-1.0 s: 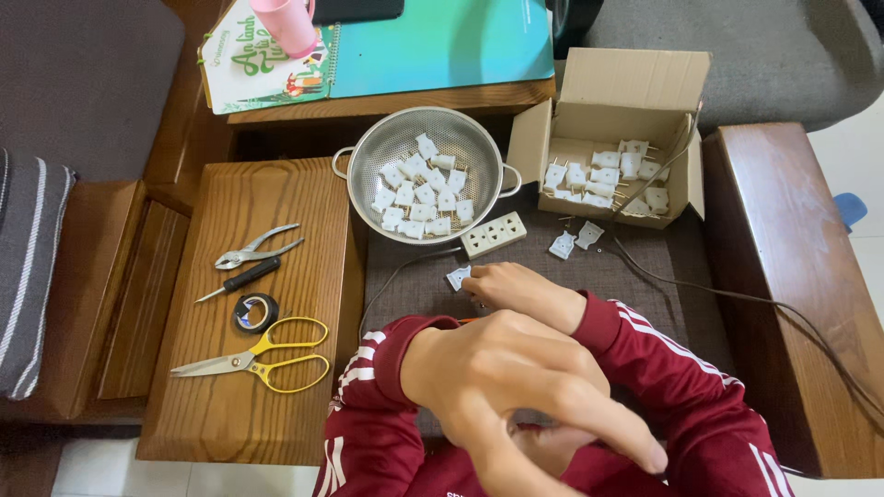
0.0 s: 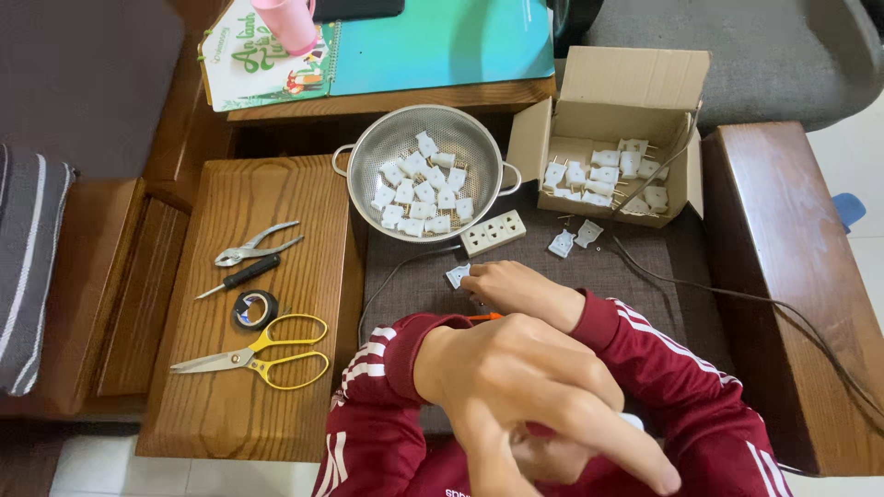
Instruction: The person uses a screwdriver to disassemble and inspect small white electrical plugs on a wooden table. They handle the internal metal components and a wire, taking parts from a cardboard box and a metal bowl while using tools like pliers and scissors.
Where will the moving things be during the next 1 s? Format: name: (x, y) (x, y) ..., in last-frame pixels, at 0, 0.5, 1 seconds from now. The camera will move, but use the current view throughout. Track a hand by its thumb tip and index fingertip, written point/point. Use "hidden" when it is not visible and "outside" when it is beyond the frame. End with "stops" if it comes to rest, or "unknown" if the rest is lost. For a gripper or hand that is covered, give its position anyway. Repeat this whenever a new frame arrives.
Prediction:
white plug housing: (631, 422) (522, 238) (471, 153)
left hand: (588, 459)/(620, 466) (610, 414)/(616, 483) (481, 161)/(463, 125)
right hand: (477, 297)/(477, 293) (475, 298)/(479, 294) (532, 151)/(527, 139)

